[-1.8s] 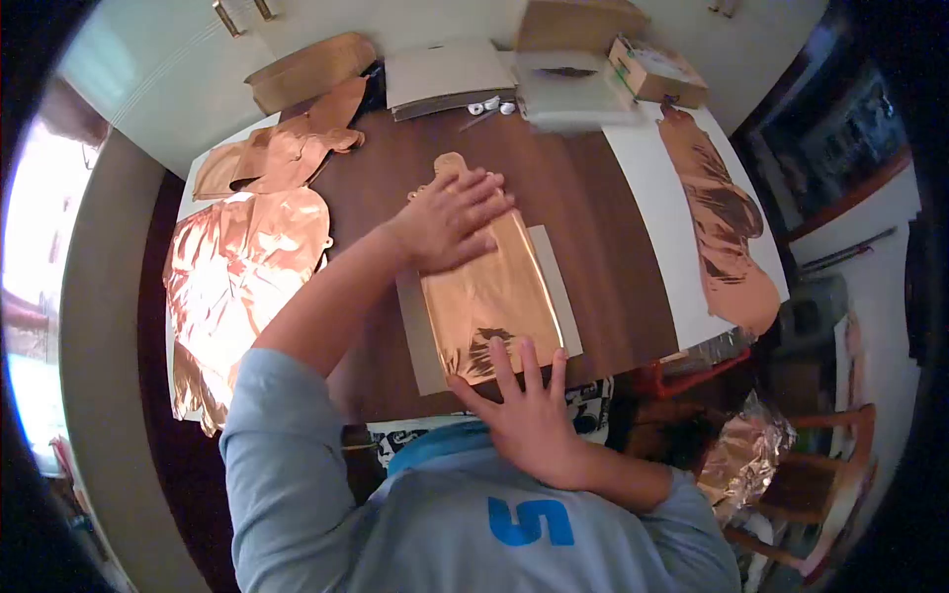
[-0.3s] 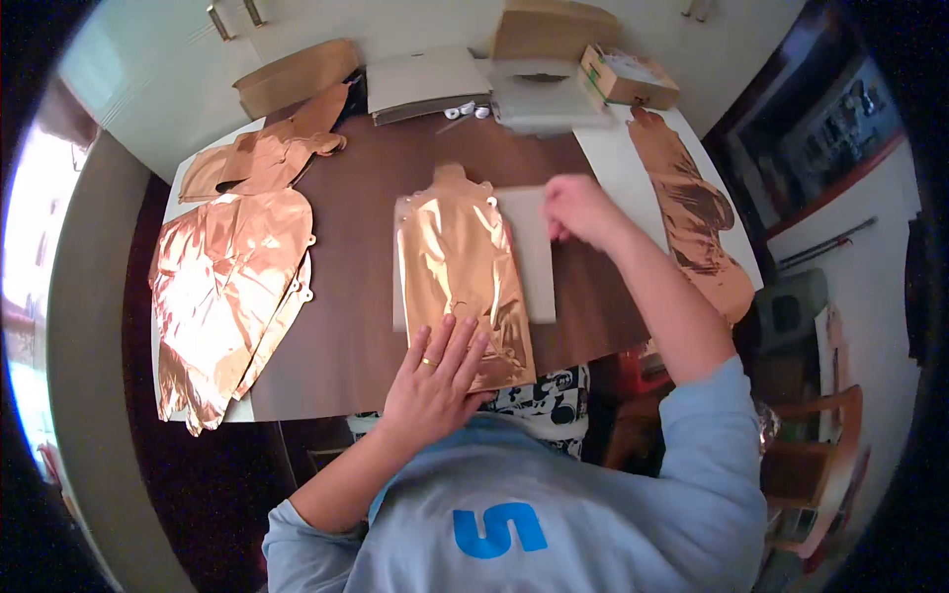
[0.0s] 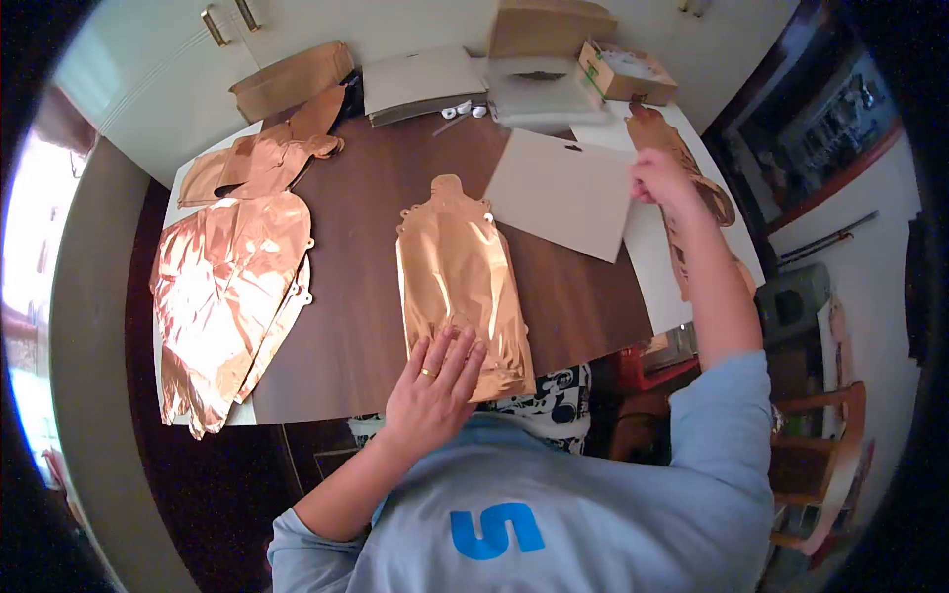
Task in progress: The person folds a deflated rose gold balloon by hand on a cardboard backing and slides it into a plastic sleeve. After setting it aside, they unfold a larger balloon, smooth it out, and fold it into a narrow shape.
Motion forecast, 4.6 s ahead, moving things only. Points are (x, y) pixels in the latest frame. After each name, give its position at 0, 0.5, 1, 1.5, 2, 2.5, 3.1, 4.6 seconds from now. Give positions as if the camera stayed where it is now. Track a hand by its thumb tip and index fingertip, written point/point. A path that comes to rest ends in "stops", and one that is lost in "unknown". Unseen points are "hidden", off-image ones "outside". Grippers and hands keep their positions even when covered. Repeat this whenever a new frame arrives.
cardboard backing card: (560, 193) (544, 320) (509, 304) stops
left hand: (471, 397)/(476, 345) (472, 377)/(483, 332) (473, 372)/(480, 328) (470, 391)/(467, 335) (414, 346)/(410, 319) (415, 327)/(413, 313) (432, 331)/(424, 302) (430, 322)/(407, 275)
right hand: (627, 170)/(632, 173) (543, 268)/(544, 270) (543, 341)/(545, 341) (532, 342)/(535, 344) (544, 339)/(548, 338) (545, 340)/(547, 341) (544, 339)/(548, 345) (544, 355)/(558, 356)

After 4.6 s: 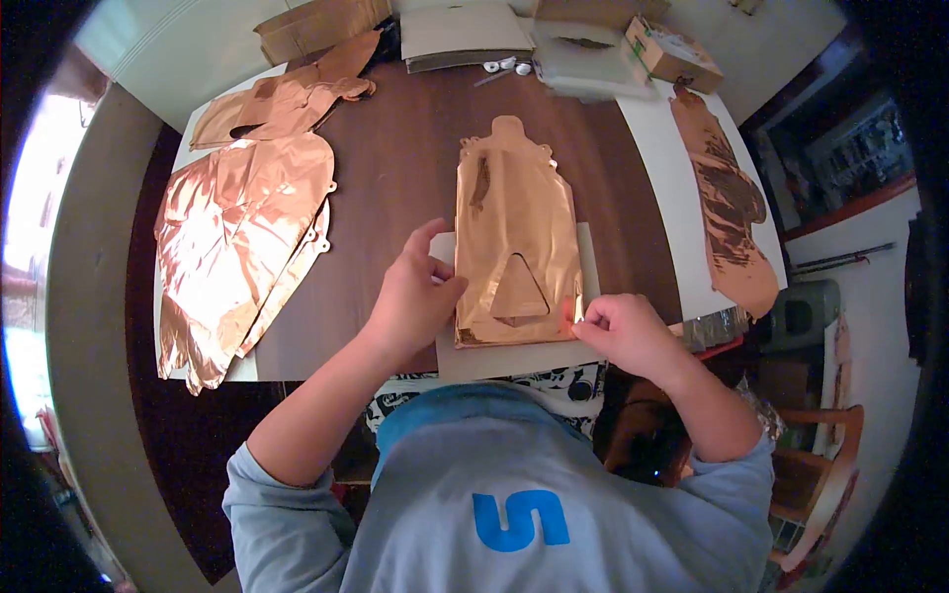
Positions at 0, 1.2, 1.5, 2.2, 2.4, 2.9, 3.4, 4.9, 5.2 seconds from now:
small rose gold foil balloon: (515, 237) (509, 232) (508, 231) (507, 235) (506, 231) (507, 232) (507, 236) (510, 237) (510, 218)
left hand: (460, 281)/(439, 229) (466, 299)/(478, 262) (464, 317)/(480, 279) (467, 324)/(479, 278) (469, 326)/(480, 278) (475, 331)/(481, 279) (492, 385)/(517, 341) (466, 317)/(476, 263) (530, 329)/(556, 281)
right hand: (577, 328)/(591, 331) (482, 365)/(488, 287) (483, 365)/(493, 284) (509, 321)/(542, 254) (505, 321)/(541, 251) (508, 329)/(541, 262) (511, 333)/(542, 264) (472, 400)/(476, 327) (477, 403)/(473, 338)

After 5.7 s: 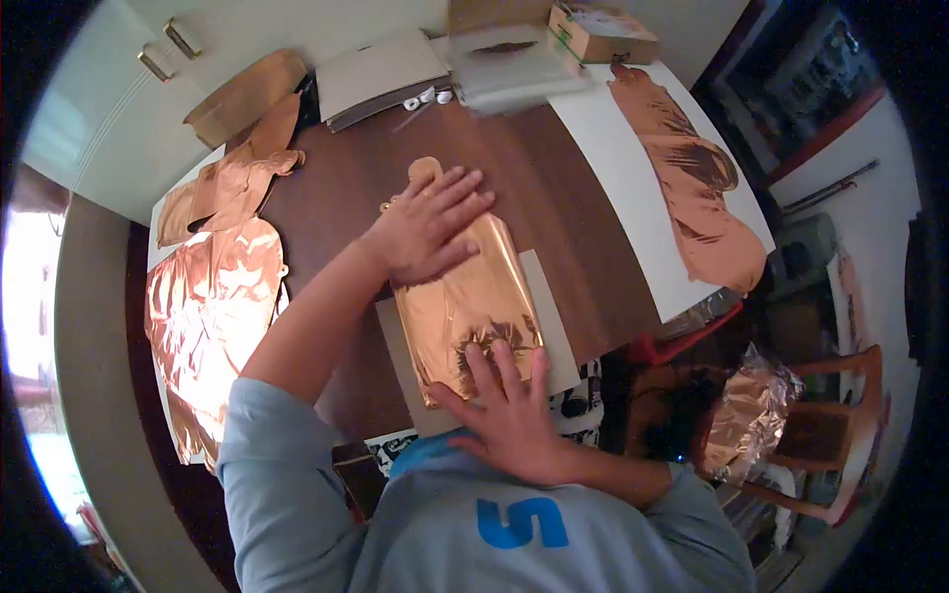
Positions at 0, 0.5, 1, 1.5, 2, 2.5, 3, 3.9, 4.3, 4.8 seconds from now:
small rose gold foil balloon: (464, 294) (460, 279) (480, 327) (462, 385) (477, 413) (480, 436) (497, 532) (475, 345) (471, 344) (487, 339)
cardboard backing card: (552, 319) (552, 319) (563, 357) (561, 393) (503, 521) (503, 534) (497, 515) (466, 432) (458, 435) (458, 435)
left hand: (473, 246)/(484, 195) (451, 356)/(457, 295) (468, 410)/(475, 348) (415, 415)/(368, 333) (426, 440)/(362, 361) (423, 472)/(418, 446) (418, 552)/(406, 539) (474, 379)/(458, 310) (450, 371)/(440, 308) (497, 387)/(477, 313)
right hand: (458, 445)/(433, 388) (461, 442)/(440, 385) (558, 399)/(546, 393) (551, 446)/(538, 433) (540, 400)/(547, 320) (561, 444)/(543, 402) (590, 509)/(591, 488) (491, 383)/(486, 319) (493, 449)/(476, 388) (496, 443)/(474, 393)

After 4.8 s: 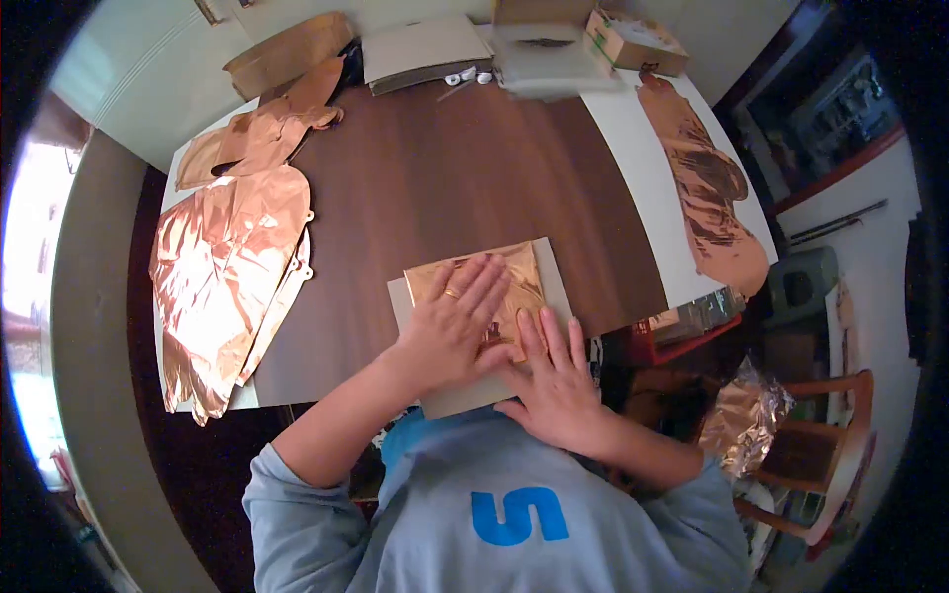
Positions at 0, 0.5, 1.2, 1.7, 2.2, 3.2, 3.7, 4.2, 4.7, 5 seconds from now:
small rose gold foil balloon: (507, 299) (478, 303) (459, 309) (472, 303) (479, 303) (480, 305) (480, 306) (461, 298) (451, 298) (436, 298)
cardboard backing card: (467, 394) (467, 394) (467, 394) (467, 394) (467, 394) (568, 323) (560, 171) (530, 278) (400, 342) (400, 342)
left hand: (513, 347)/(502, 272) (469, 326)/(451, 257) (448, 326)/(411, 259) (510, 371)/(459, 298) (502, 327)/(450, 265) unknown
right hand: (503, 410)/(488, 353) (490, 400)/(491, 314) (475, 337)/(496, 261) (476, 340)/(494, 261) (495, 326)/(502, 256) (609, 355)/(598, 357) (613, 235)/(612, 241) (554, 283)/(575, 284) (476, 277)/(460, 243) (474, 278)/(455, 240)

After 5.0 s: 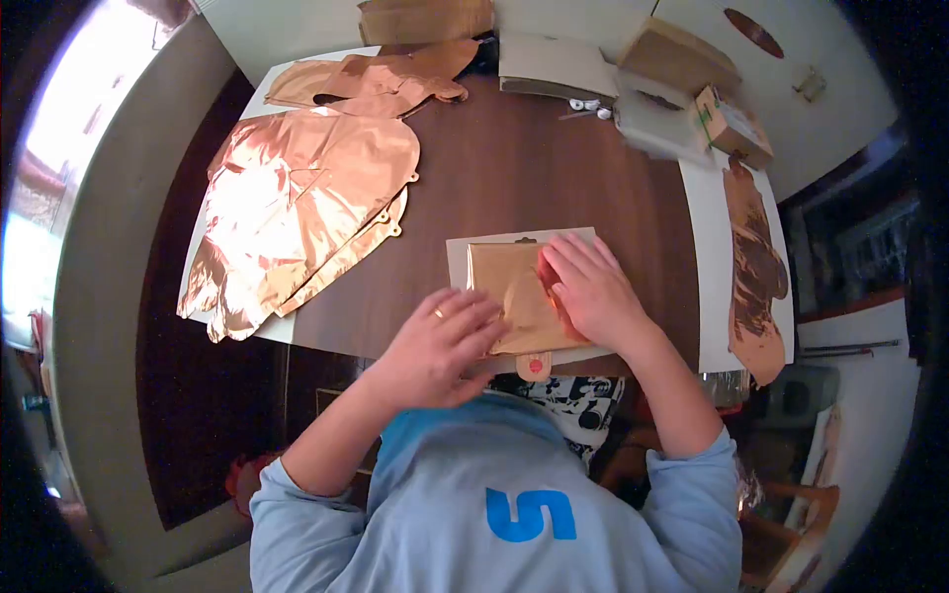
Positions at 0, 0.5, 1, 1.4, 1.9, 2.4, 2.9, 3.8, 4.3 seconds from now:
small rose gold foil balloon: (522, 296) (512, 304) (518, 312) (520, 315) (523, 312) (534, 313) (534, 315) (507, 310) (521, 308)
cardboard backing card: (458, 267) (458, 267) (458, 267) (458, 267) (458, 267) (467, 332) (467, 332) (599, 278) (599, 278)
left hand: (480, 358)/(505, 310) (486, 356)/(504, 315) (464, 259)/(478, 231) (474, 267)/(475, 244) (470, 260)/(470, 244) (473, 264)/(477, 261) (476, 271)/(468, 244) (475, 261)/(473, 223) (516, 301)/(519, 251)
right hand: (555, 290)/(550, 250) (514, 283)/(502, 244) (517, 287)/(507, 245) (517, 285)/(510, 243) (518, 272)/(509, 249) (514, 263)/(516, 254) (508, 266)/(506, 254) (510, 296)/(516, 243) (507, 301)/(516, 244)

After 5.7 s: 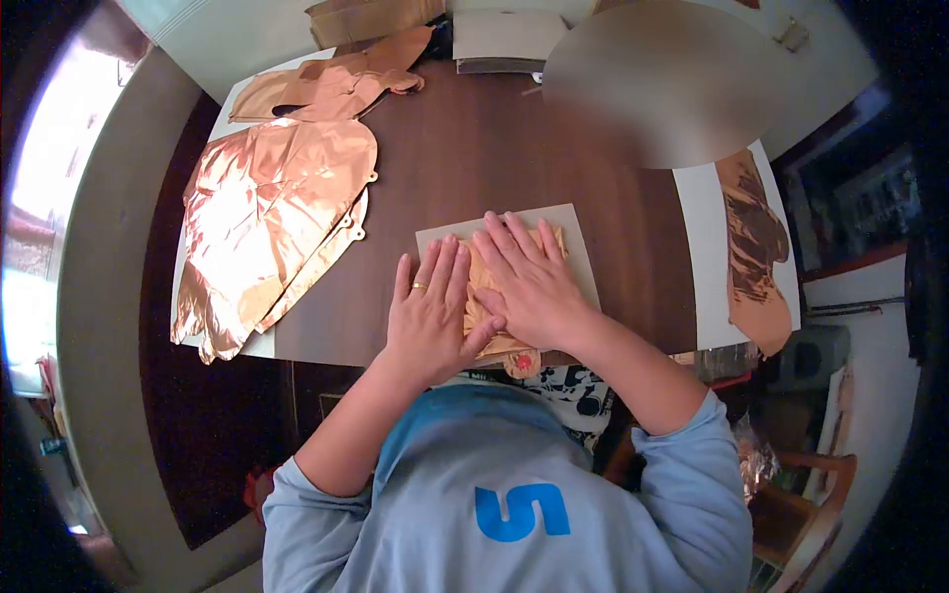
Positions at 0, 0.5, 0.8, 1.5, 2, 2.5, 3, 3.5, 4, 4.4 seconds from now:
small rose gold foil balloon: (477, 299) (486, 290) (499, 292) (523, 286) stops
right hand: (480, 293)/(483, 231) (498, 290)/(507, 228) (497, 292)/(503, 230) (576, 231)/(570, 219) (568, 231)/(563, 225) (565, 233)/(558, 229) (560, 235)/(562, 237) (556, 234)/(555, 229) (559, 234)/(561, 229) (561, 231)/(561, 224)

